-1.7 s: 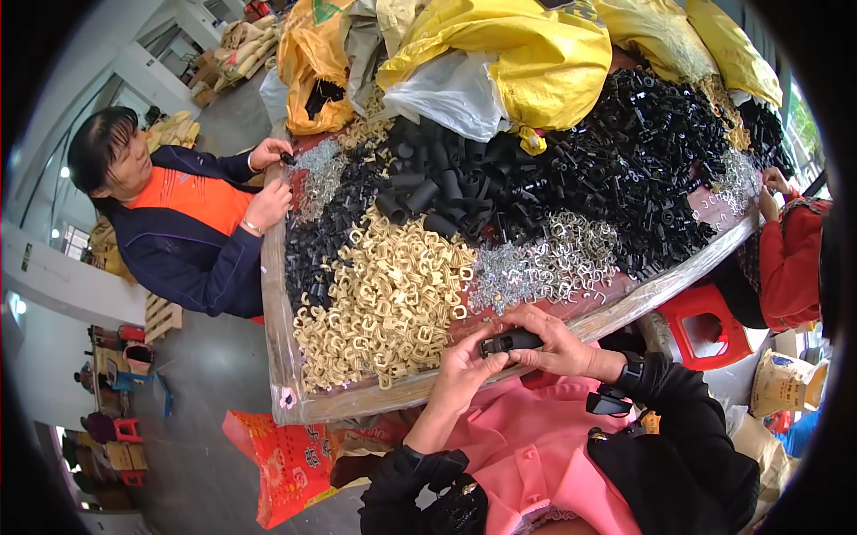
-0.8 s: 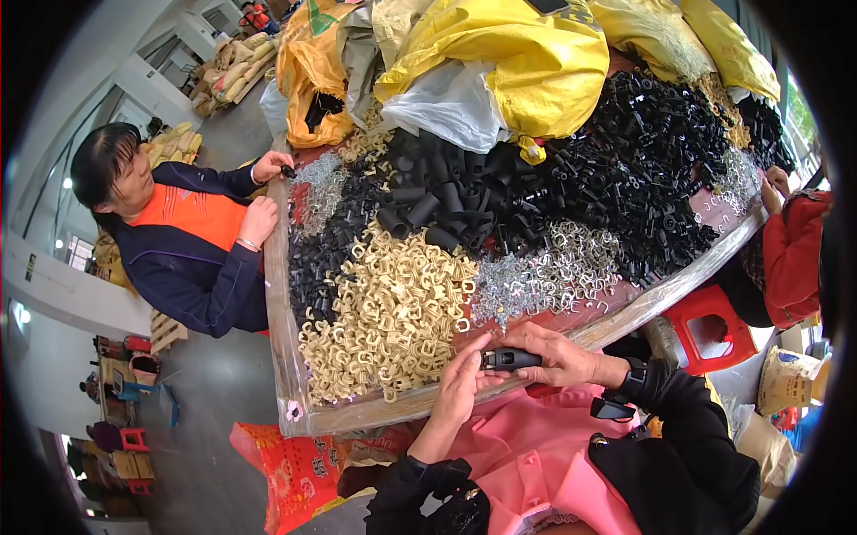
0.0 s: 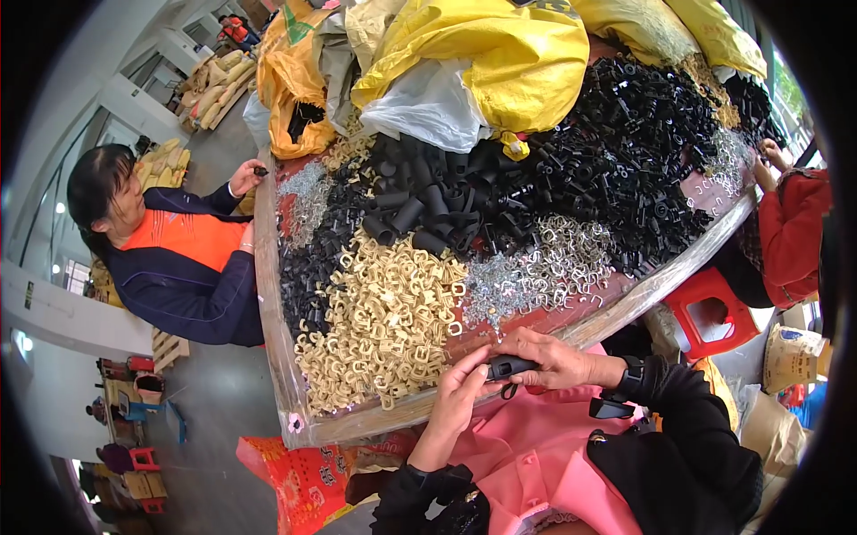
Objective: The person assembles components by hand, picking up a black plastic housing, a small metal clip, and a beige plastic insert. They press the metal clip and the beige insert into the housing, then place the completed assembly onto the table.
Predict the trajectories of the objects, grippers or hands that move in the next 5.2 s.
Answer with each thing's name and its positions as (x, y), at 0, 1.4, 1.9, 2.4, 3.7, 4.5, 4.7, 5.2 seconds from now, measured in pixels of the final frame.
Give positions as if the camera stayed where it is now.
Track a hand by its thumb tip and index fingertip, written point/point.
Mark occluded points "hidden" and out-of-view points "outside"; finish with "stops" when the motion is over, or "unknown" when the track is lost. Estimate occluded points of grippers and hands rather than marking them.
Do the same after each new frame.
black cylindrical plastic assembly: (510, 366) (519, 369) (537, 361) (633, 357) hidden hidden hidden hidden
black plastic housing with stem: hidden hidden hidden hidden (432, 252) (465, 349) (454, 352) (463, 354)
left hand: (481, 365)/(488, 347) (505, 370)/(500, 326) (513, 364)/(499, 323) (508, 362)/(492, 327) (429, 267)/(423, 250) (443, 351)/(459, 341) (436, 356)/(452, 344) (477, 352)/(469, 342)
right hand: (515, 383)/(497, 348) (521, 414)/(498, 338) (533, 396)/(511, 334) (633, 380)/(615, 357) (503, 337)/(501, 332) (500, 329)/(503, 323) (493, 342)/(495, 336) (487, 344)/(485, 340)

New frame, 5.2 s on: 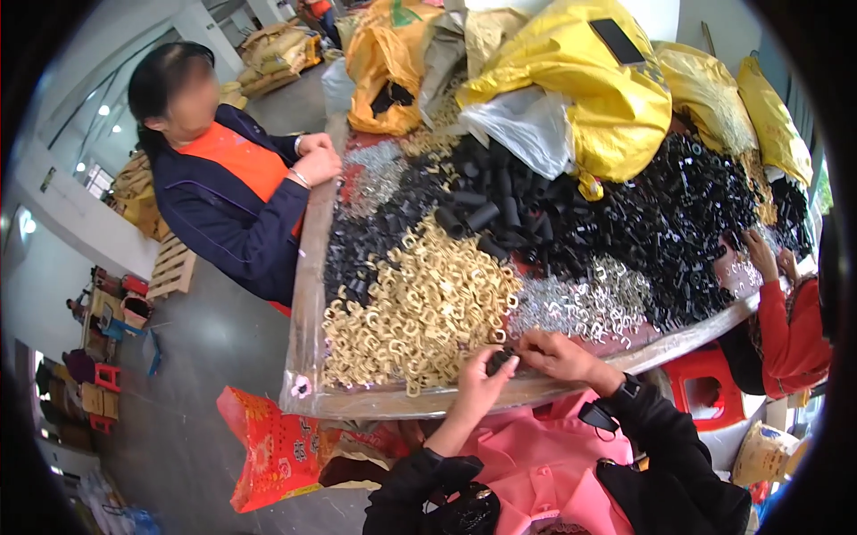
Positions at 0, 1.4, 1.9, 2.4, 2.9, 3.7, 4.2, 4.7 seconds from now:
black plastic housing with stem: (498, 361) (513, 358) (504, 350) (523, 347) (552, 356) (557, 375) stops
left hand: (513, 362)/(507, 351) (527, 353)/(521, 349) (519, 347)/(511, 346) (515, 349)/(524, 339) (539, 358)/(549, 348) (548, 384)/(555, 376) stops
right hand: (525, 357)/(523, 353) (536, 352)/(535, 362) (547, 344)/(546, 353) (560, 352)/(558, 359) (562, 372)/(566, 365) (562, 389)/(563, 384) (579, 384)/(577, 370) (564, 403)/(557, 383)

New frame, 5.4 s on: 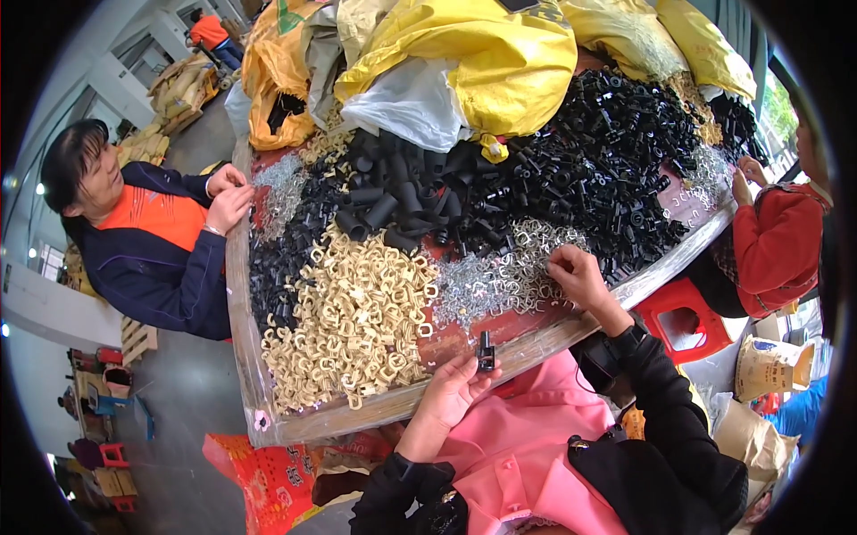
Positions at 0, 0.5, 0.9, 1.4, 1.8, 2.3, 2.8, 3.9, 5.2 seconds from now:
black plastic housing with stem: (486, 356) (490, 343) (486, 341) (483, 346) (489, 352) (484, 346) (480, 338) (366, 305) (454, 318)
small metal clip: (550, 262) (530, 314) (504, 346) (499, 347) (504, 347) (498, 351) (486, 342) hidden hidden
beige plastic insert: hidden hidden hidden hidden hidden (425, 330) (425, 330) (423, 329) (480, 316)
left hand: (472, 359)/(486, 353) (475, 350)/(487, 339) (472, 351)/(485, 335) (472, 357)/(484, 340) (476, 360)/(486, 343) (469, 353)/(487, 340) (469, 348)/(478, 333) (379, 319)/(370, 305) (447, 327)/(453, 316)
right hand: (554, 263)/(556, 265) (549, 303)/(548, 311) (515, 354)/(517, 348) (509, 344)/(510, 347) (512, 345)/(511, 345) (505, 344)/(506, 347) (494, 341)/(497, 338) (437, 332)/(437, 324) (488, 307)/(489, 310)

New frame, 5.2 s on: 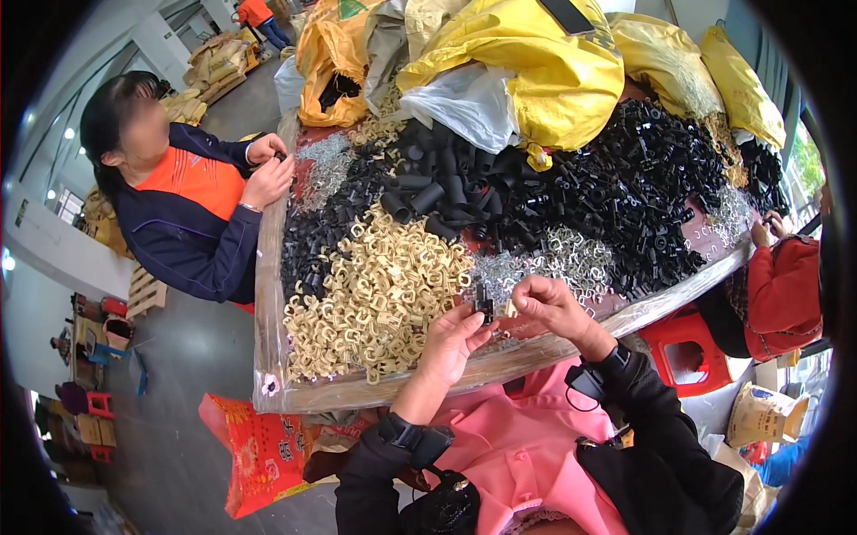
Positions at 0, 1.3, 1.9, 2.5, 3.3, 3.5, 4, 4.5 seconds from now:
black plastic housing with stem: (483, 308) (482, 293) (502, 299) (509, 297) (517, 310) (519, 321) stops
beige plastic insert: (510, 308) (486, 301) (504, 310) (510, 309) hidden hidden hidden hidden
small black plastic cap: hidden (614, 274) (577, 295) (529, 319) (519, 313) (521, 324) stops
left hand: (476, 315)/(482, 306) (483, 302)/(486, 297) (503, 311)/(503, 302) (506, 311)/(505, 302) (514, 321)/(521, 314) (513, 321)/(526, 315) (512, 325)/(524, 318) (507, 321)/(518, 311)
right hand: (517, 300)/(518, 304) (612, 281)/(619, 279) (576, 280)/(578, 290) (539, 318)/(546, 330) (522, 310)/(526, 309) (523, 318)/(524, 308) (519, 334)/(517, 312) (520, 339)/(522, 309)

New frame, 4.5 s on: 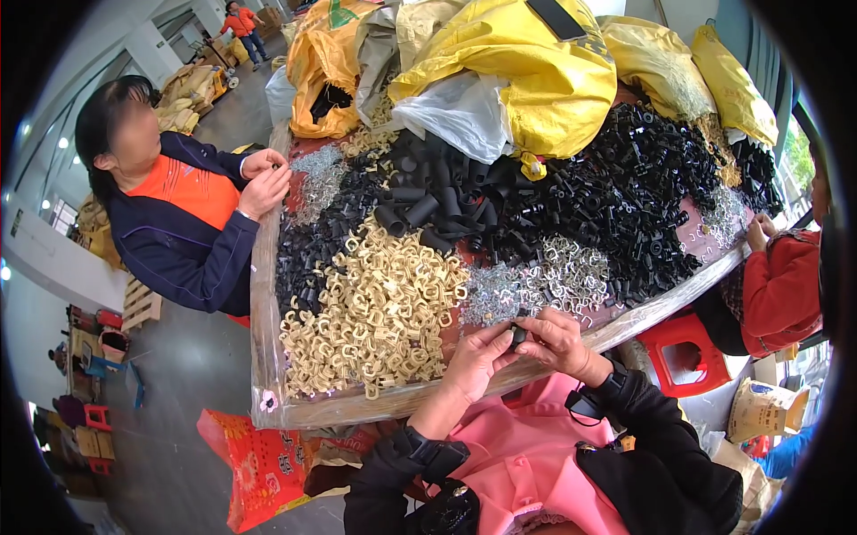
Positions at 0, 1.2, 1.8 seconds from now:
black plastic housing with stem: (514, 336) (497, 317) (473, 304)
left hand: (506, 332)/(515, 321) (490, 324)/(495, 322) (471, 314)/(476, 313)
right hand: (518, 350)/(521, 320) (512, 346)/(510, 334) (498, 326)/(498, 317)

